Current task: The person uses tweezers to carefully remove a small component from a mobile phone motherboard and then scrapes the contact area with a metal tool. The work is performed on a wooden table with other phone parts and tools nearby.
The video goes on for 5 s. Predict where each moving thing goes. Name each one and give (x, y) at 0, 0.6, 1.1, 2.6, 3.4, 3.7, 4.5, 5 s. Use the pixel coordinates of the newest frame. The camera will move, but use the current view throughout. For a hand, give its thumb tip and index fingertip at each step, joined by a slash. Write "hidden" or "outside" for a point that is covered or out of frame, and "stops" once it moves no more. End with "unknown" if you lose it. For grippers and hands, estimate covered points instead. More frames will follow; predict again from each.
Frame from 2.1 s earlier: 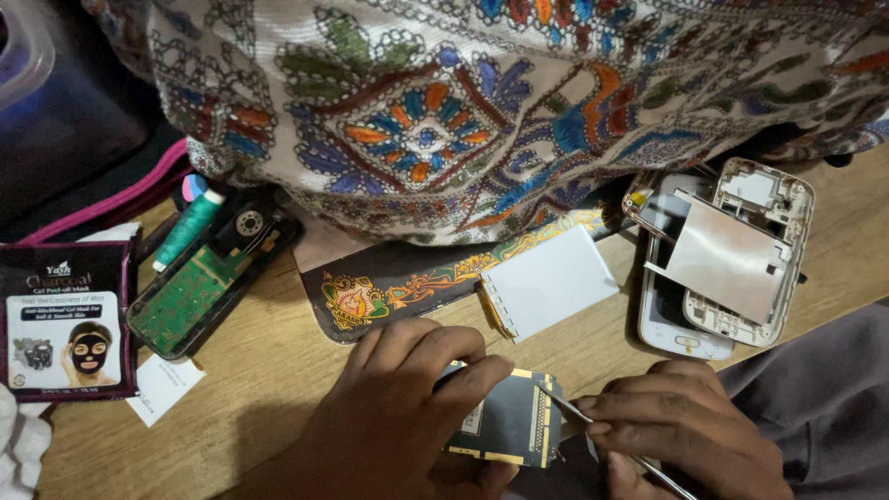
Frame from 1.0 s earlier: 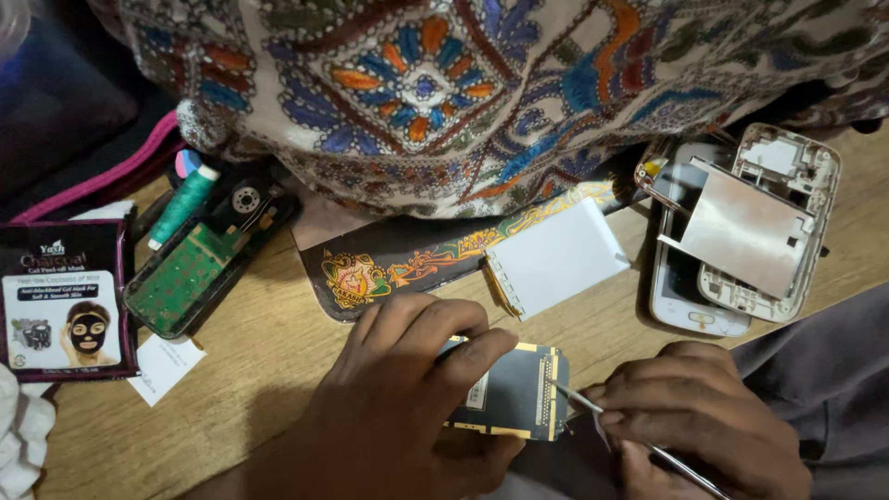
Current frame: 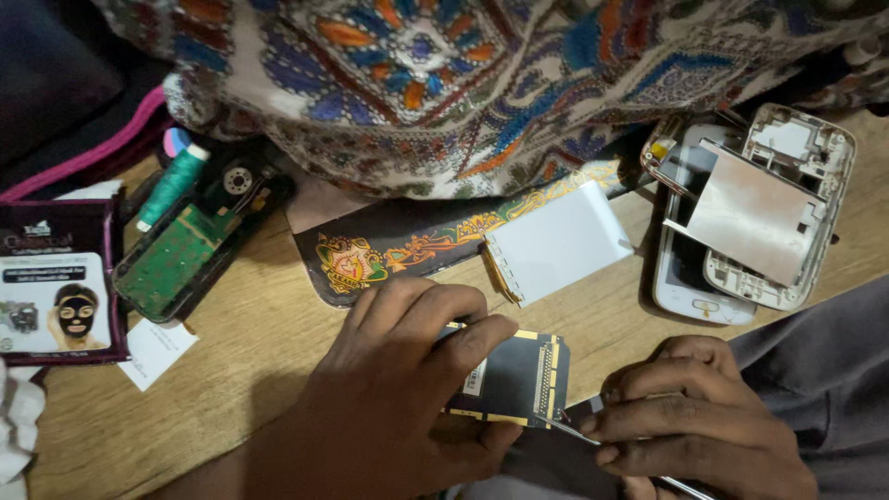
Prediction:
metal tweezers: (639, 465) (646, 465) (650, 433) (652, 442) (654, 439) (663, 453) (661, 466) (656, 468)
right hand: (611, 449)/(619, 457) (605, 463)/(614, 459) (608, 429)/(613, 416) (604, 425)/(612, 417) (606, 426)/(613, 415) (604, 432)/(613, 419) (604, 457)/(618, 450) (606, 456)/(619, 453)

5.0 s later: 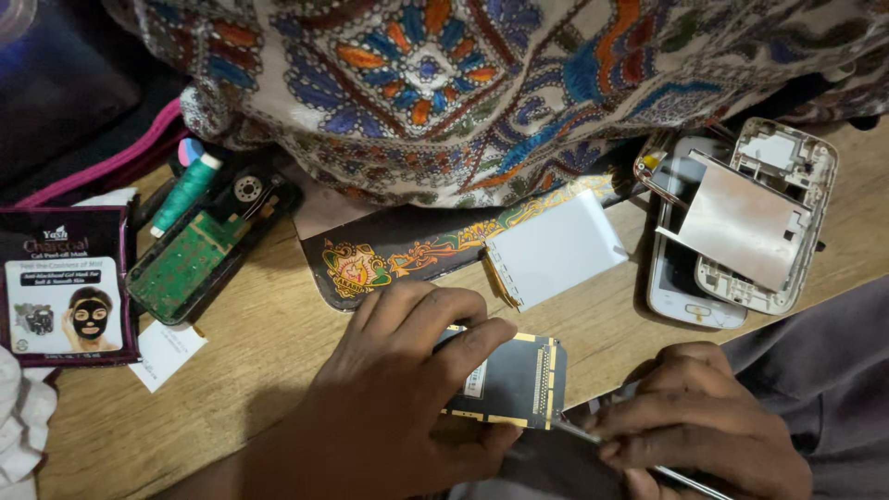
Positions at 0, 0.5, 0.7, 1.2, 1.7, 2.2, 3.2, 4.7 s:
metal tweezers: (650, 464) (657, 463) (650, 459) (648, 447) (648, 445) (648, 449) (645, 473) (650, 467)
right hand: (602, 454)/(615, 450) (602, 447)/(610, 443) (596, 456)/(608, 449) (608, 436)/(614, 424) (606, 436)/(610, 418) (604, 445)/(606, 430) (601, 462)/(616, 462) (598, 469)/(613, 454)

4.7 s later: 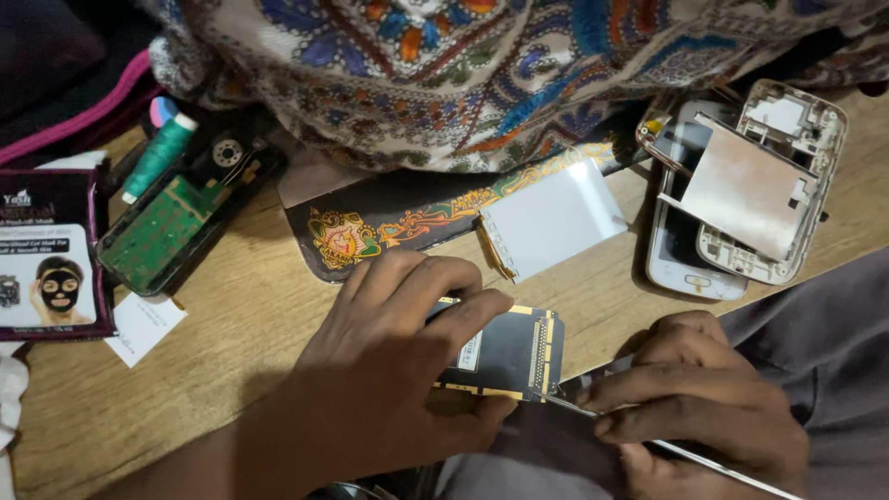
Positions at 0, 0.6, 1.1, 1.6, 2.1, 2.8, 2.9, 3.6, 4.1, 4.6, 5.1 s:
metal tweezers: (653, 440) (661, 428) (661, 438) (653, 423) (647, 409) (656, 426) (650, 418) (646, 408) (650, 412) (658, 447) (652, 442)
right hand: (599, 443)/(615, 428) (609, 417)/(618, 403) (605, 427)/(616, 414) (605, 410)/(616, 395) (601, 395)/(616, 369) (593, 403)/(604, 376) (599, 401)/(609, 375) (598, 392)/(608, 363) (598, 393)/(606, 365) (604, 421)/(615, 409) (600, 439)/(612, 422)

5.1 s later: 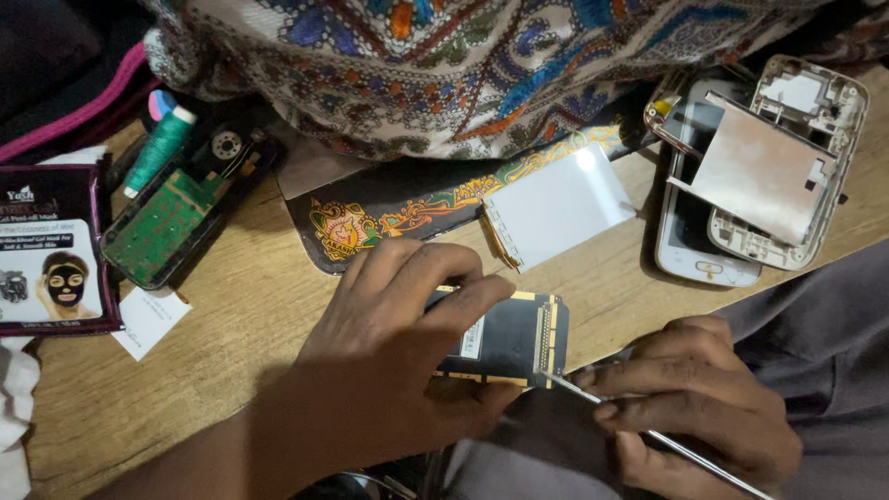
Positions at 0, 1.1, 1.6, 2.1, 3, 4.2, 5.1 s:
metal tweezers: (656, 435) (665, 434) (662, 433) (637, 403) (649, 412) (638, 412) (565, 448)
left hand: (510, 395)/(510, 278) (504, 400)/(504, 286) (501, 401)/(506, 286) (505, 396)/(506, 284) (502, 401)/(505, 294) (503, 409)/(501, 262) (496, 402)/(506, 273)
right hand: (602, 432)/(614, 415) (604, 428)/(614, 404) (594, 425)/(604, 398) (594, 384)/(605, 352) (597, 392)/(609, 366) (593, 390)/(607, 370) (532, 419)/(543, 420)

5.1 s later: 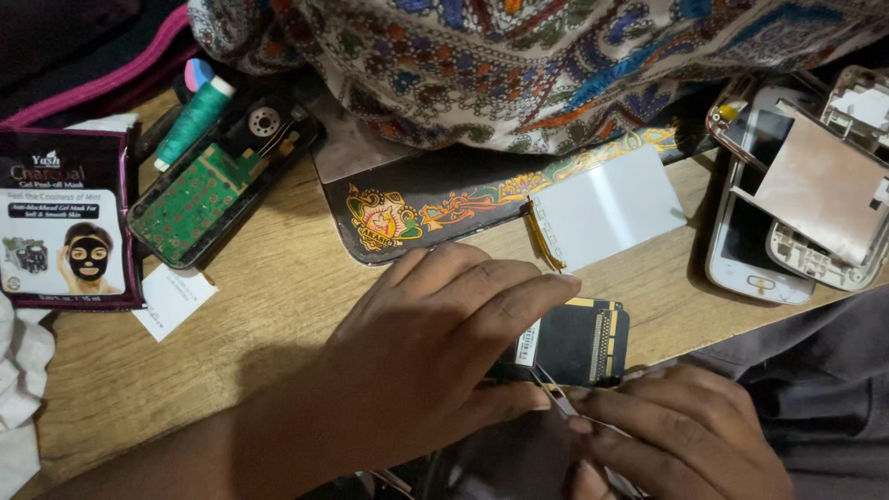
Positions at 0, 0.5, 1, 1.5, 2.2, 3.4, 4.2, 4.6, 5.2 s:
black phone motherboard with gold edges: (545, 342) (543, 343) (546, 342) (548, 340) (544, 339) (542, 341) (557, 333) (543, 323) (570, 319)
metal tweezers: (608, 465) (610, 459) (607, 464) (601, 465) (590, 461) (694, 454) (725, 445) (723, 447) (722, 439)
left hand: (543, 413)/(571, 279) (543, 414)/(566, 290) (542, 422)/(564, 284) (545, 414)/(562, 286) (539, 410)/(552, 292) (549, 412)/(554, 291) (566, 395)/(577, 280) (534, 382)/(564, 267) (546, 388)/(568, 255)
right hand: (572, 432)/(586, 434) (563, 423)/(583, 425) (563, 446)/(566, 424) (574, 452)/(570, 425) (543, 427)/(563, 420) (652, 424)/(670, 415) (642, 423)/(658, 400) (646, 410)/(690, 413) (692, 421)/(715, 409)

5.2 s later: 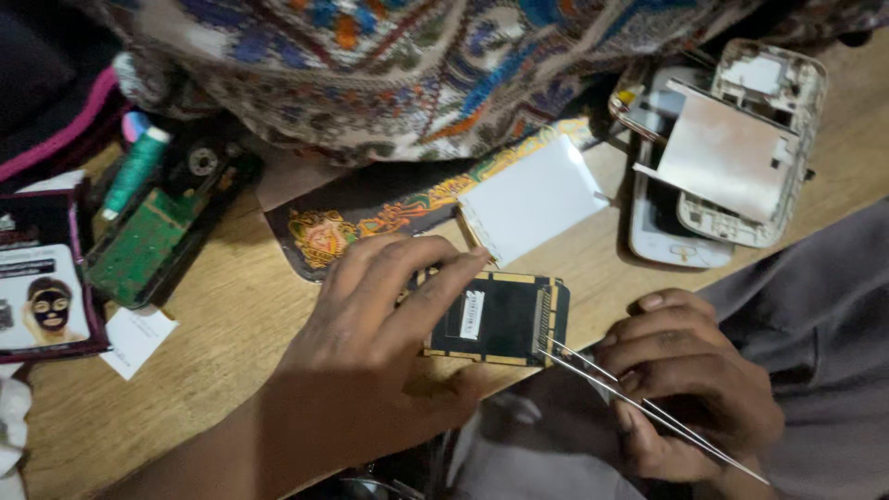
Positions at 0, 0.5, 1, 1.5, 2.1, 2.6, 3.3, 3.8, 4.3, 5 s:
black phone motherboard with gold edges: (492, 317) (499, 305) (496, 300) (492, 284) (492, 278) (476, 290) (486, 314) (480, 303) (490, 282) (507, 288)
metal tweezers: (647, 408) (647, 400) (668, 368) (642, 333) (676, 346) (668, 309) (685, 329) (728, 341) (802, 323) (751, 386)
left hand: (482, 384)/(478, 259) (482, 359)/(471, 264) (475, 350)/(456, 265) (477, 340)/(459, 255) (471, 342)/(429, 232) (468, 353)/(435, 252) (472, 369)/(445, 270) (451, 353)/(437, 260) (468, 331)/(448, 237) (505, 347)/(496, 228)
right hand: (619, 395)/(641, 381) (613, 391)/(642, 387) (654, 383)/(690, 380) (665, 392)/(660, 350) (716, 397)/(698, 322) (674, 339)/(656, 274) (669, 340)/(683, 303) (707, 350)/(721, 304) (776, 362)/(795, 320) (670, 352)/(692, 318)

